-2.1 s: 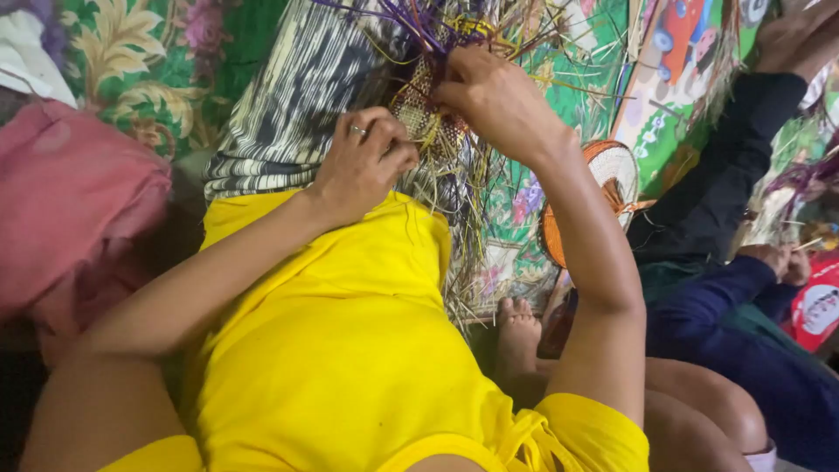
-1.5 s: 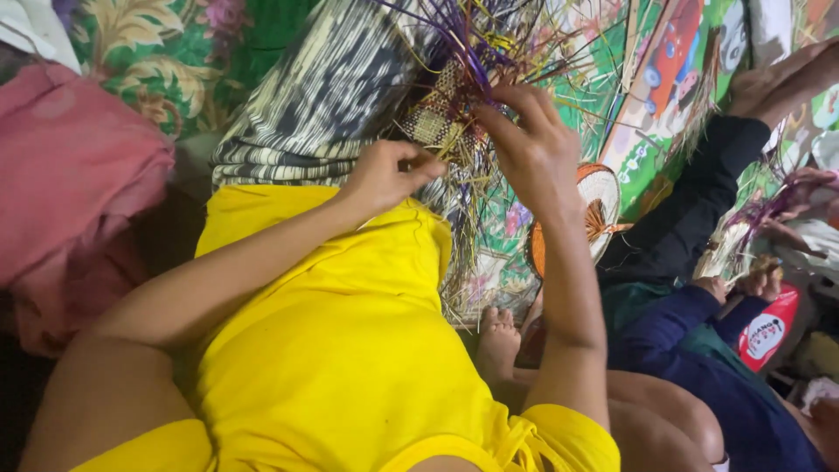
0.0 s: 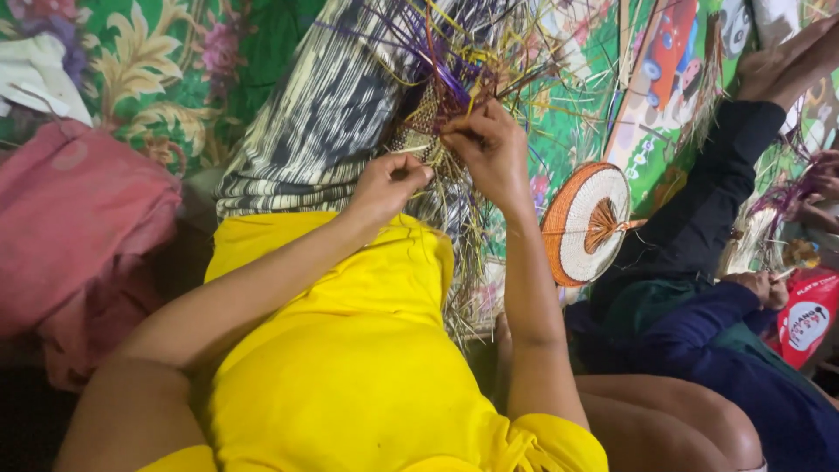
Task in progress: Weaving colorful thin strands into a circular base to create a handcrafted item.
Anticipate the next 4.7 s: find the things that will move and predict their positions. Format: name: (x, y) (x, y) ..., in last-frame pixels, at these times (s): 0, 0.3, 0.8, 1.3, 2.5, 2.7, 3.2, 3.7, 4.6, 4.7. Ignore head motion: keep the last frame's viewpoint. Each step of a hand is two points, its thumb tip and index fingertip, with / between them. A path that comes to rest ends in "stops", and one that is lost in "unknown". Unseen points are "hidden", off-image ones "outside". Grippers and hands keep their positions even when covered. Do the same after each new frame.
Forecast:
partly woven basket with colorful loose strands: (439, 102) (436, 114) (436, 116) (454, 113) (459, 127) (457, 111) (456, 124) (497, 131) stops
long thin yellow strand: hidden hidden hidden (469, 105) (469, 105) (466, 114) (587, 192) (610, 134) (606, 116) (601, 108)
left hand: (431, 177)/(428, 186) (432, 190)/(425, 193) (406, 216)/(401, 197) (435, 156)/(432, 145) (452, 174)/(436, 150) (451, 172)/(434, 152) (445, 164)/(430, 149) (558, 167)/(557, 169) (558, 140)/(566, 128) (557, 135)/(565, 124)
right hand: (444, 138)/(446, 130) (446, 134)/(450, 129) (453, 138)/(457, 126) (470, 165)/(465, 159) (494, 175)/(505, 155) (454, 139)/(458, 134) (608, 147)/(594, 152) (569, 149)/(577, 142) (672, 145)/(667, 133) (672, 141)/(666, 131)

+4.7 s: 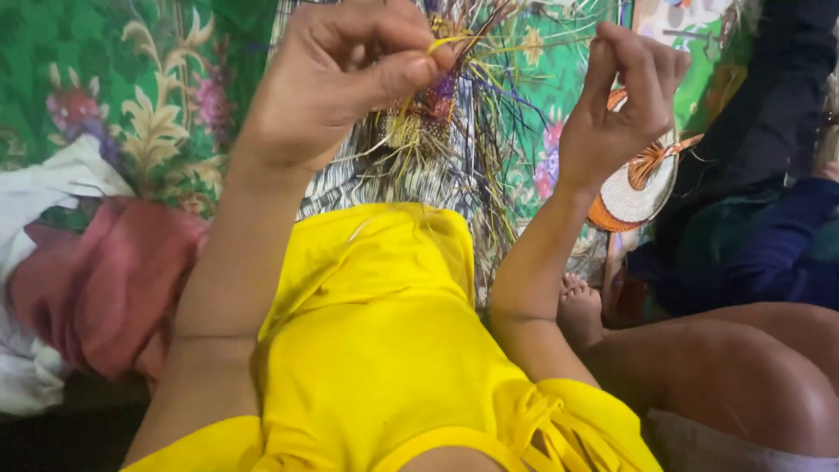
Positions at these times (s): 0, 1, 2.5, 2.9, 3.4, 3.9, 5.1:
partly woven basket with colorful loose strands: (426, 108) (426, 108) (426, 108) (426, 108) (430, 87) (447, 103) (448, 107)
long thin yellow strand: (452, 42) (534, 112) hidden hidden hidden hidden hidden
left hand: (439, 82)/(440, 69) (503, 172)/(505, 160) (456, 226)/(461, 216) (371, 238)/(368, 215) (419, 154)/(427, 146) (433, 164)/(437, 143) (436, 164)/(439, 146)
right hand: (605, 45)/(595, 37) (524, 163)/(535, 141) (534, 316)/(517, 320) (492, 245)/(490, 249) (455, 131)/(445, 119) (470, 150)/(464, 145) (450, 159)/(449, 150)

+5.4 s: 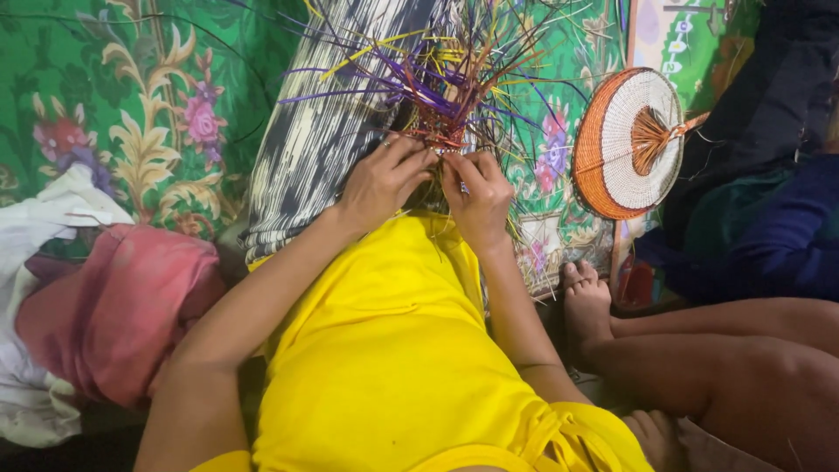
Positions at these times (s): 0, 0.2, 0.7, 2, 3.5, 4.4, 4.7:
left hand: (431, 171)/(433, 155) (429, 172)/(434, 157) (426, 171)/(432, 162) (432, 147)/(425, 148) (398, 136)/(417, 142) (424, 144)/(424, 148) (427, 149)/(425, 138)

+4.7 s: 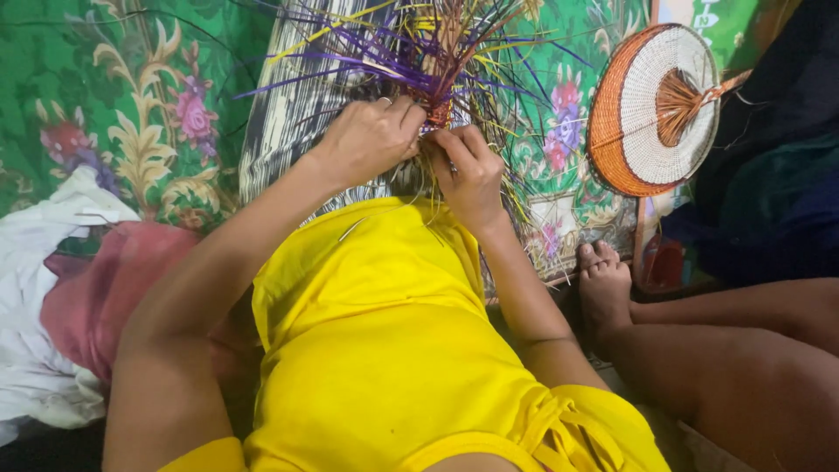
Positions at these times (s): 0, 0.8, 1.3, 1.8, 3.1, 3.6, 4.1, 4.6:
partly woven basket with colorful loose strands: (437, 98) (427, 94) (418, 103) (426, 100) (417, 103) stops
left hand: (412, 133)/(409, 122) (407, 128)/(408, 119) (402, 133)/(402, 131) (411, 127)/(406, 117) (409, 143)/(403, 141) (394, 134)/(394, 130) stops

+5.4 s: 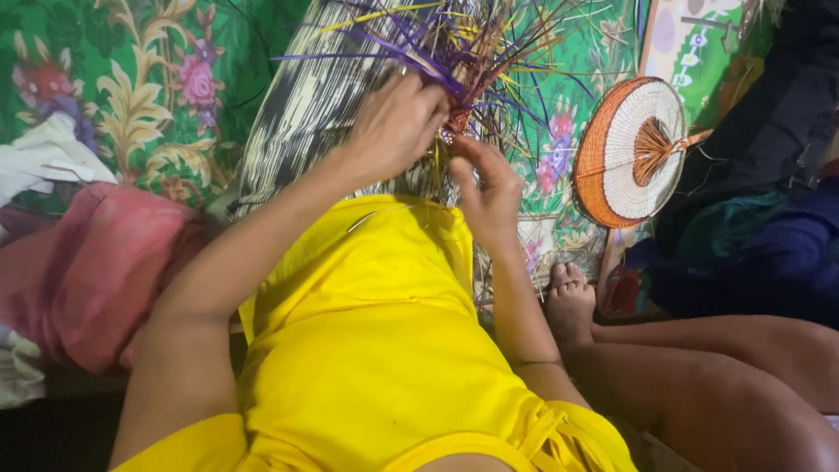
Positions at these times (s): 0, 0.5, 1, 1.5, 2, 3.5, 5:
partly woven basket with colorful loose strands: (455, 100) (443, 99) (424, 91) (421, 81) (429, 78) (431, 90) (426, 92)
long thin yellow strand: hidden hidden hidden (417, 60) (444, 61) hidden (504, 51)
left hand: (440, 112)/(434, 111) (456, 38)/(466, 20) (406, 165)/(380, 154) (418, 154)/(432, 150) (420, 141)/(424, 135) (421, 143)/(421, 124) (422, 174)/(416, 172)
right hand: (454, 157)/(457, 137) (446, 107)/(451, 104) (443, 95)/(445, 108) (414, 89)/(426, 83) (433, 78)/(436, 73) unknown

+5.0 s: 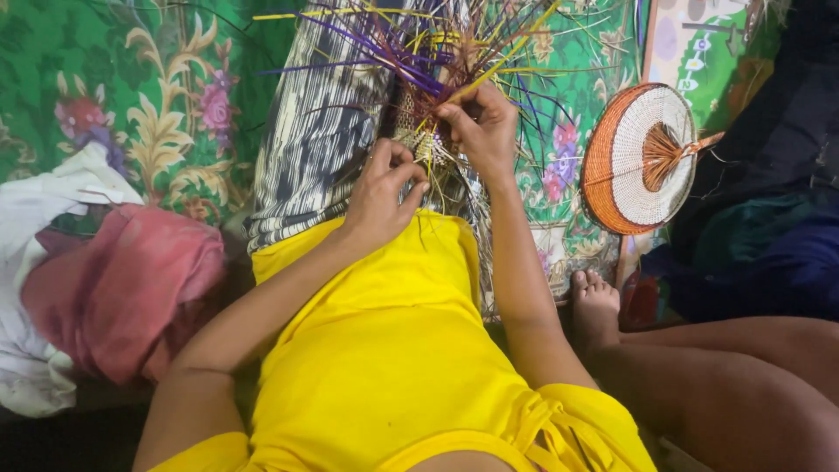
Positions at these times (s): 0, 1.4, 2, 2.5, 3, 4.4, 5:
partly woven basket with colorful loose strands: (426, 108) (430, 101) (434, 100) (436, 101) (437, 98) stops
long thin yellow strand: (498, 66) (482, 48) (644, 280) (722, 345) (429, 251) (448, 232) (498, 238)
left hand: (425, 184)/(419, 182) (414, 182)/(411, 183) (430, 151)/(441, 146) (439, 142)/(437, 144) (458, 170)/(455, 167) (444, 140)/(447, 147) (446, 147)/(450, 152)
right hand: (438, 105)/(448, 108) (502, 4)/outside (519, 233)/(513, 238) (562, 312)/(516, 310) (444, 172)/(453, 186) (445, 183)/(443, 178) (521, 319)/(517, 308)

